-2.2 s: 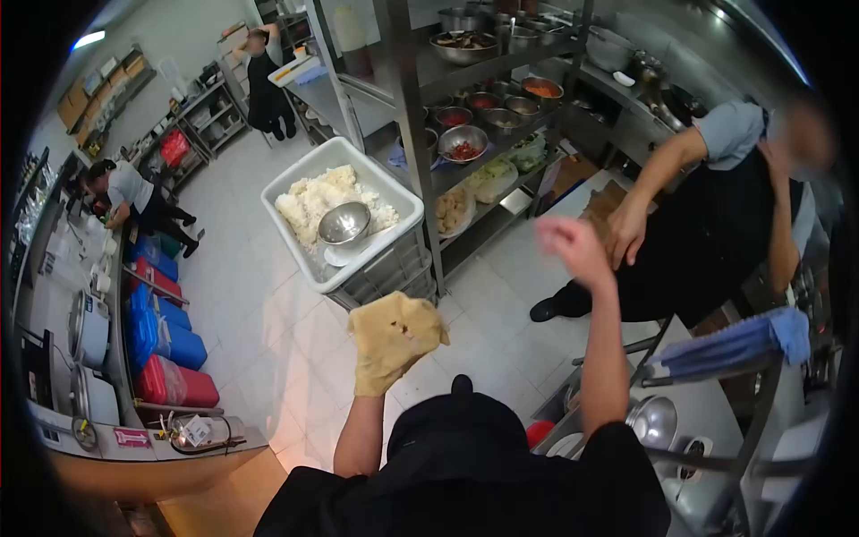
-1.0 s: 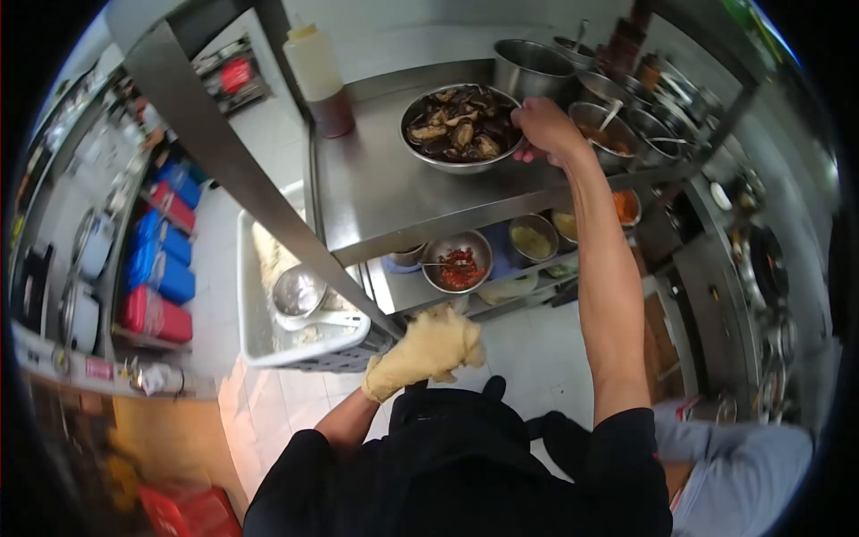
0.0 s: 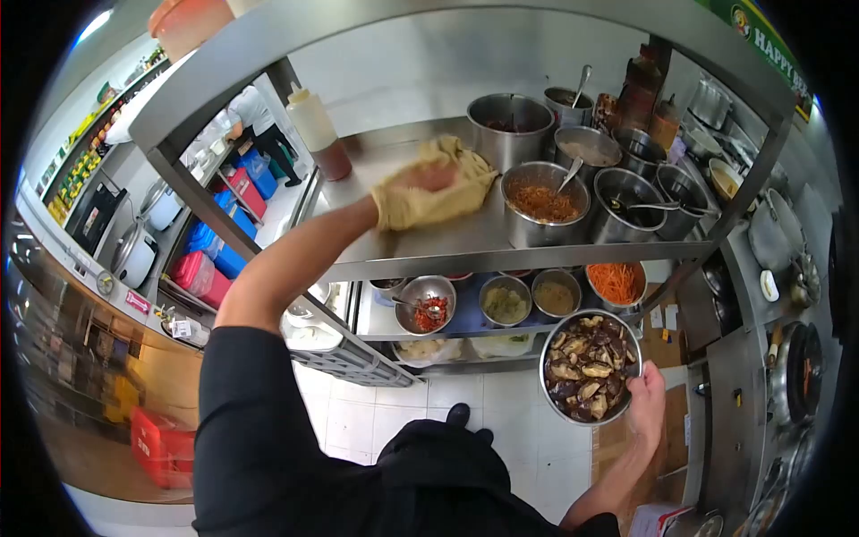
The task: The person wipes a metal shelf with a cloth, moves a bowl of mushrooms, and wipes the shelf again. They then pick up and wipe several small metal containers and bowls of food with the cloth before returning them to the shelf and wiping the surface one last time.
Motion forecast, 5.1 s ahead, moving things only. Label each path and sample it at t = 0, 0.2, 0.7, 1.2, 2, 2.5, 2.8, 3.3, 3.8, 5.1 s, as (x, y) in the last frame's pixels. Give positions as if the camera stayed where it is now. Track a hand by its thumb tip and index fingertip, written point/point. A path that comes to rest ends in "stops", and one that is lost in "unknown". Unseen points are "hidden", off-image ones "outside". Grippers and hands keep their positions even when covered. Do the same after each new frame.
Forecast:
yellow cleaning cloth: (438, 185) (441, 171) (440, 217) (452, 240) (253, 398) (331, 330) (497, 284) (280, 272) (358, 178) (467, 213)
steel bowl of mushrooms: (591, 367) (588, 375) (570, 351) (599, 370) (581, 371) (588, 392) (606, 395) (615, 378) (587, 393) (590, 379)
left hand: (454, 199)/(466, 180) (459, 185)/(461, 154) (425, 248)/(435, 205) (462, 245)/(446, 250) (226, 384)/(228, 351) (315, 312)/(324, 297) (470, 254)/(470, 249) (315, 268)/(308, 261) (372, 191)/(371, 183) (444, 241)/(447, 236)
right hand: (634, 380)/(632, 379) (621, 395)/(619, 391) (607, 358)/(604, 357) (635, 359)/(636, 360) (617, 362)/(615, 362) (624, 387)/(622, 388) (640, 387)/(638, 388) (646, 369)/(647, 371) (623, 383)/(620, 383) (626, 374)/(625, 376)

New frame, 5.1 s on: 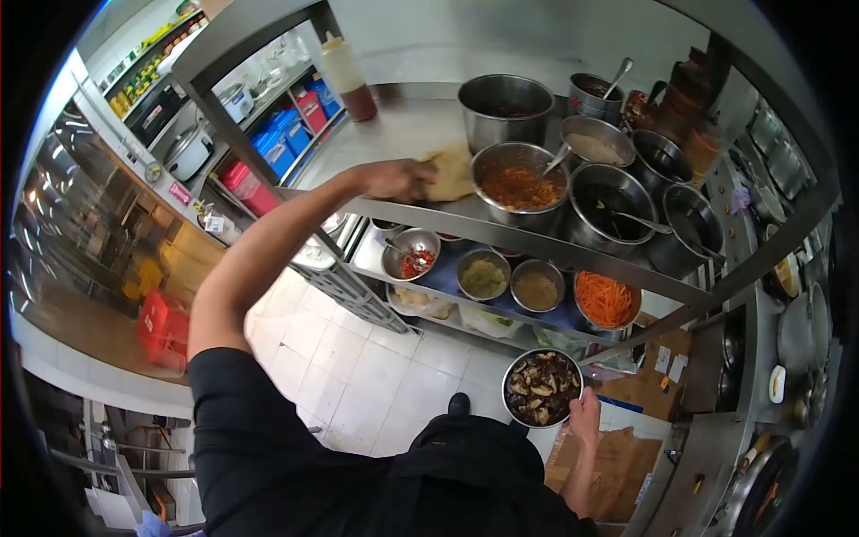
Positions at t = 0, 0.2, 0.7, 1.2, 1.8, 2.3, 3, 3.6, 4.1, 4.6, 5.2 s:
yellow cleaning cloth: (447, 175) (451, 190) (270, 227) (590, 270) (392, 397) (369, 409) (378, 439) (346, 460) (338, 431) (343, 437) (348, 466)
steel bowl of mushrooms: (542, 388) (525, 376) (507, 392) (562, 408) (590, 414) (518, 411) (519, 416) (454, 406) (380, 427) (314, 346) (353, 138)
left hand: (415, 195)/(424, 192) (417, 197)/(430, 199) (260, 215)/(267, 198) (582, 287)/(563, 253) (372, 402)/(386, 395) (344, 389)/(357, 375) (388, 430)/(388, 414) (341, 448)/(339, 430) (347, 425)/(363, 407) (328, 424)/(343, 407) (329, 442)/(345, 449)
right hand: (576, 400)/(575, 401) (563, 386)/(563, 387) (545, 401)/(542, 398) (585, 414)/(587, 418) (620, 417)/(616, 415) (559, 407)/(552, 399) (559, 411)/(553, 404) (496, 391)/(489, 386) (417, 403)/(413, 405) (356, 314)/(359, 317) (378, 129)/(385, 129)

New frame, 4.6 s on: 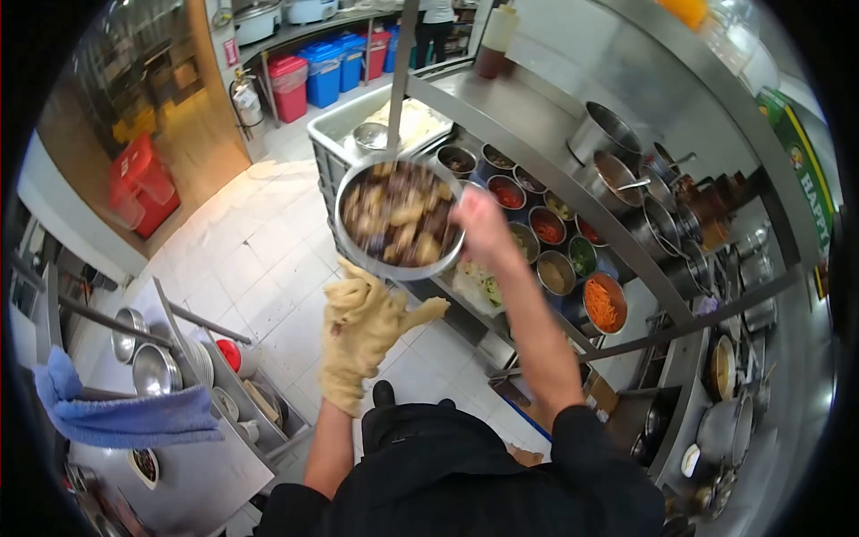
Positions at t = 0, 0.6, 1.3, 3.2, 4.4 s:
yellow cleaning cloth: (362, 329) (319, 375) (400, 238) (378, 315) (376, 285)
steel bowl of mushrooms: (400, 215) (492, 84) (471, 66) stops
steel pot of dried chilies: (604, 134) (604, 134) (597, 107) (453, 323) (404, 293)
left hand: (355, 308)/(375, 297) (308, 341)/(324, 354) (416, 210)/(422, 206) (419, 308)/(407, 304) (390, 278)/(382, 270)
right hand: (454, 207)/(458, 210) (515, 90)/(513, 93) (633, 115)/(628, 118) (475, 289)/(477, 287) (425, 264)/(424, 261)

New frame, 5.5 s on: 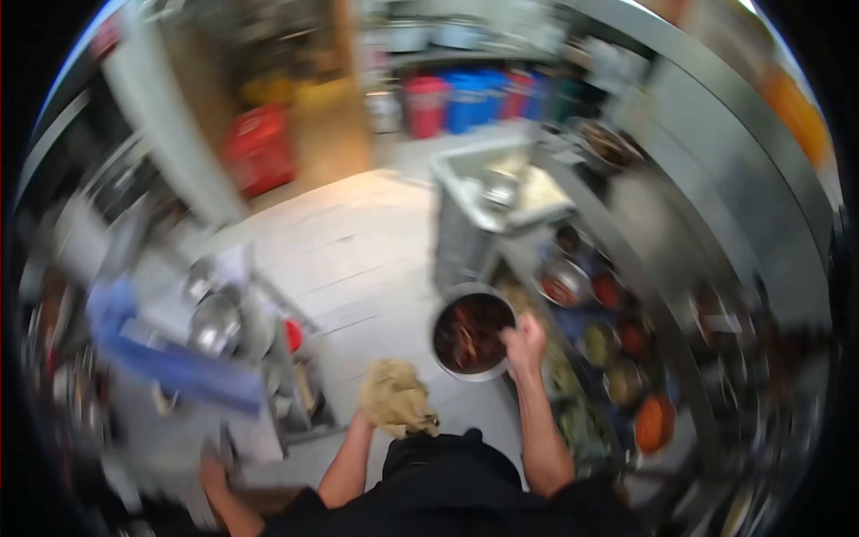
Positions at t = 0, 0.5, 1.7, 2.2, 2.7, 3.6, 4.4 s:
yellow cleaning cloth: (397, 397) (385, 392) (436, 387) (461, 321) (423, 317) (405, 368) (529, 297)
steel pot of dried chilies: (474, 332) (667, 177) (659, 178) stops
steel pot of orange-brown seasoning with spoon: (714, 320) (714, 320) (711, 296) (562, 236) (450, 362) (519, 334) (545, 420)
left hand: (407, 395)/(421, 379) (403, 383)/(405, 383) (458, 399)/(461, 399) (456, 325)/(471, 297) (448, 317)/(466, 321) (412, 361)/(407, 360) (490, 291)/(496, 260)
right hand: (505, 333)/(521, 336) (693, 195)/(697, 194) (727, 288)/(732, 280) (613, 226)/(616, 228) (483, 340)/(482, 338) (548, 324)/(554, 322) (573, 417)/(582, 421)

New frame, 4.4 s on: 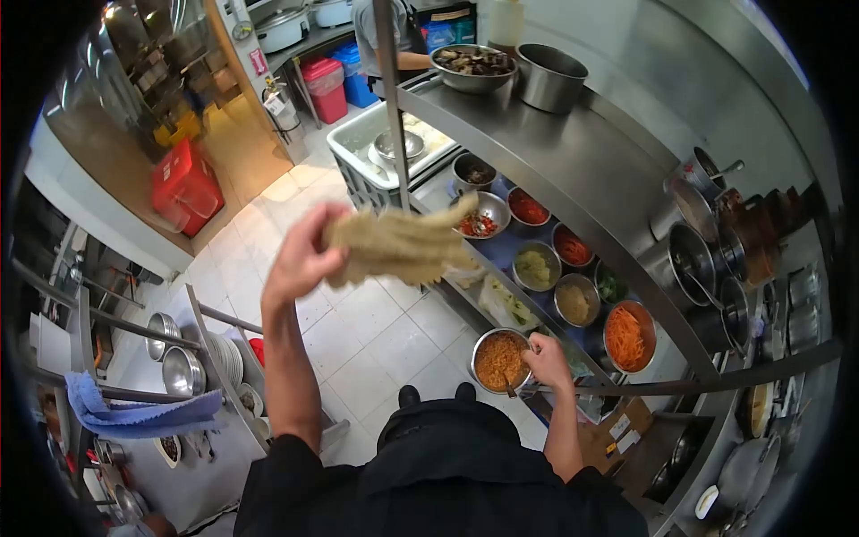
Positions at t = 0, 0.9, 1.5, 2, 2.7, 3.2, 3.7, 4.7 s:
yellow cleaning cloth: (397, 244) (335, 328) (268, 377) (232, 352) (358, 367) (373, 345) (369, 349) (371, 358)
steel pot of orange-brown seasoning with spoon: (502, 361) (485, 353) (456, 352) (437, 349) (416, 333) (406, 323) (399, 351) (389, 335)
left hand: (348, 253)/(350, 219) (321, 317)/(332, 308) (274, 370)/(260, 340) (228, 368)/(219, 356) (366, 360)/(359, 349) (391, 333)/(387, 326) (385, 350)/(382, 334) (376, 341)/(364, 326)
right hand: (528, 352)/(539, 354) (508, 345)/(518, 348) (471, 338)/(478, 339) (449, 334)/(456, 334) (423, 303)/(424, 300) (408, 300)/(395, 298) (404, 322)/(398, 319) (404, 313)/(395, 308)

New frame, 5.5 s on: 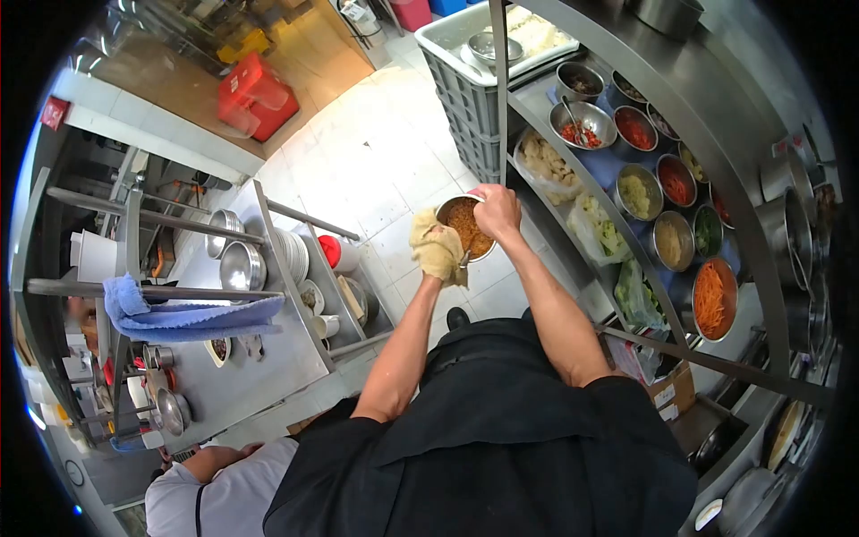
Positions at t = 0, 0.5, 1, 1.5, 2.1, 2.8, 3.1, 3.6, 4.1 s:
yellow cleaning cloth: (438, 248) (442, 256) (418, 247) (442, 272) (439, 260) (441, 257) (442, 266) (438, 264) (440, 247)
steel pot of orange-brown seasoning with spoon: (466, 228) (450, 221) (457, 258) (458, 244) (459, 238) (462, 242) (479, 272) (467, 254) (454, 222)
left hand: (443, 232)/(438, 223) (457, 249)/(444, 234) (440, 243)/(440, 231) (450, 267)/(442, 253) (441, 245)/(432, 230) (457, 253)/(453, 225) (461, 259)/(458, 248) (448, 255)/(445, 242) (447, 226)/(437, 214)
right hand: (482, 205)/(472, 199) (474, 207)/(464, 195) (456, 225)/(449, 225) (481, 225)/(482, 223) (483, 225)/(488, 223) (486, 229)/(488, 227) (476, 238)/(474, 236) (480, 228)/(479, 227) (483, 213)/(485, 215)

